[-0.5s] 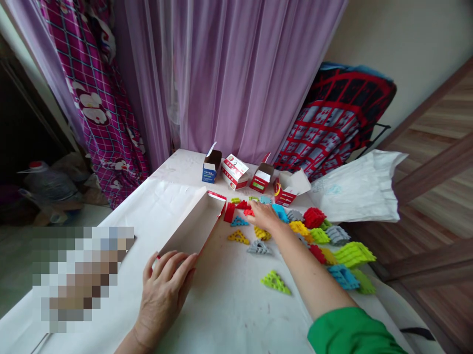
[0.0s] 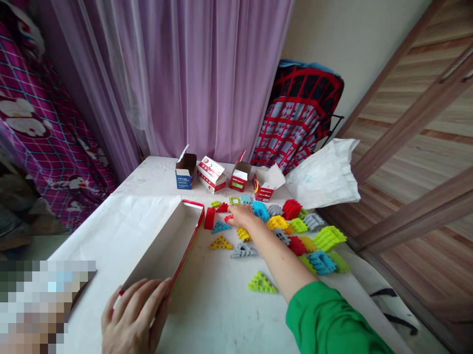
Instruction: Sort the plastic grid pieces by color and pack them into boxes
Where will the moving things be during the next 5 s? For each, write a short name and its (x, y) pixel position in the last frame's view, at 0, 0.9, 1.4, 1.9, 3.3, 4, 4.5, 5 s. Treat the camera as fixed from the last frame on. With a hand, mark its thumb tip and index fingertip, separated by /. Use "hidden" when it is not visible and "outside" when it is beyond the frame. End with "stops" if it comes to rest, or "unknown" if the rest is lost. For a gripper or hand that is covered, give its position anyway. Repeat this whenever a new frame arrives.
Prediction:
long red and white cardboard box: (169, 248) (180, 251) stops
gray grid piece: hidden (290, 257) (297, 275) (288, 272) hidden hidden hidden hidden
thick stack of green gear pieces: (307, 265) (306, 266) (305, 266) hidden (311, 269) (311, 269) (296, 264) (304, 266)
right hand: (228, 221)/(228, 213) (288, 258)/(283, 261) (317, 275)/(309, 270) (293, 281)/(290, 276) (290, 244)/(276, 226) (286, 246)/(269, 230) (290, 261)/(279, 253) (288, 281)/(281, 268)

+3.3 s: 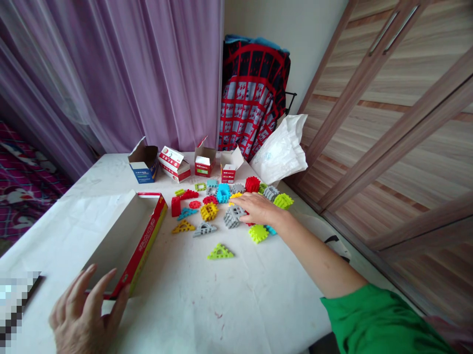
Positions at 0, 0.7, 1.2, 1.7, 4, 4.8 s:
long red and white cardboard box: (132, 241) (132, 241) (132, 241) (132, 241) (132, 241) (126, 256)
small stack of green gear pieces: (288, 222) (288, 222) (288, 222) (288, 222) (295, 230) (154, 210)
thick stack of green gear pieces: (258, 233) (258, 233) (249, 232) (258, 233) stops
left hand: (124, 285)/(112, 267) (124, 287)/(116, 266) (123, 284)/(106, 266) (124, 286)/(113, 268) (129, 287)/(80, 273) (120, 302)/(84, 292)
right hand: (242, 216)/(230, 203) (240, 219)/(224, 208) (239, 230)/(231, 225) (240, 247)/(235, 237) (293, 235)/(300, 223) (149, 224)/(151, 203)

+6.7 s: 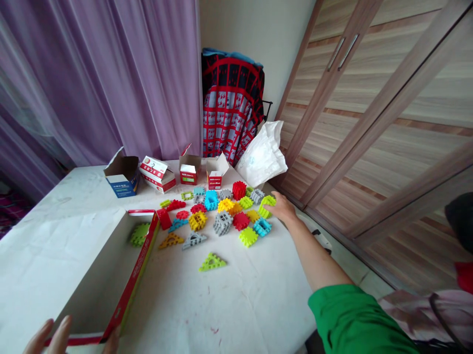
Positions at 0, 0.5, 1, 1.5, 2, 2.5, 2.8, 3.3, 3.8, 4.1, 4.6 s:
stack of green square grid pieces: (265, 209) (264, 210) (265, 210) (178, 216) (132, 241) (133, 256) stops
right hand: (264, 205)/(271, 193) (264, 206)/(270, 194) (265, 203)/(271, 190) (169, 230)/(171, 204) (119, 256)/(120, 226) (183, 233)/(178, 229) (242, 226)/(239, 224) (250, 240)/(252, 231) (244, 246)/(247, 229) (244, 244)/(249, 228) (242, 245)/(253, 230)

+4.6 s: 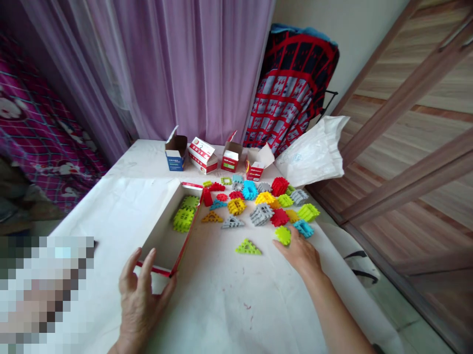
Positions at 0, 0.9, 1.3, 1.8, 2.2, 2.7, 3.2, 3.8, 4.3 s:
thick stack of green gear pieces: (283, 235) (278, 242) (275, 241) (246, 230) (159, 222) (151, 232) (144, 251) (149, 254) (158, 243)
right hand: (278, 239)/(290, 228) (280, 248)/(281, 232) (276, 249)/(278, 232) (248, 240)/(247, 218) (171, 231)/(176, 210) (165, 241)/(172, 218) (176, 236)/(173, 235) (169, 250)/(171, 228) (179, 216)/(184, 214)

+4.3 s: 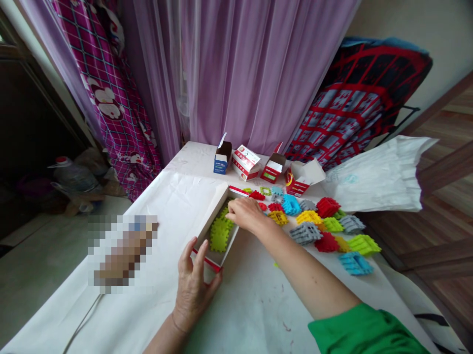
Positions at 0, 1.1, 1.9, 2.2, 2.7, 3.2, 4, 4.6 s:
long red and white cardboard box: (220, 226) (230, 242) (232, 240) (234, 241) (241, 242) (240, 240) (238, 243) (239, 238)
thick stack of green gear pieces: (220, 235) (220, 235) (220, 235) (220, 235) (228, 248) (229, 249) (229, 251) hidden
left hand: (213, 265)/(203, 242) (201, 275)/(207, 226) (210, 266)/(217, 256) (212, 262)/(208, 267) (210, 253)/(212, 262) stops
right hand: (227, 215)/(230, 215) (253, 246)/(261, 256) (257, 235)/(249, 232) (258, 238)/(251, 236) (235, 251)/(230, 254) (221, 262)/(217, 254) (244, 261)/(236, 249) (223, 260)/(224, 256)

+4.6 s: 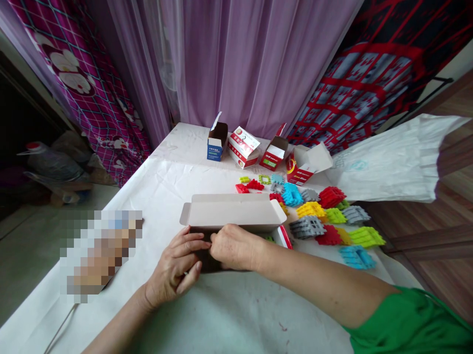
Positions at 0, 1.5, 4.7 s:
stack of lime green grid pieces: (367, 237) (367, 237) (282, 226)
left hand: (197, 261)/(202, 267) (197, 260)/(202, 266) (184, 250)/(183, 220)
right hand: (216, 260)/(218, 255) (248, 248)/(233, 252) (275, 241)/(269, 195)

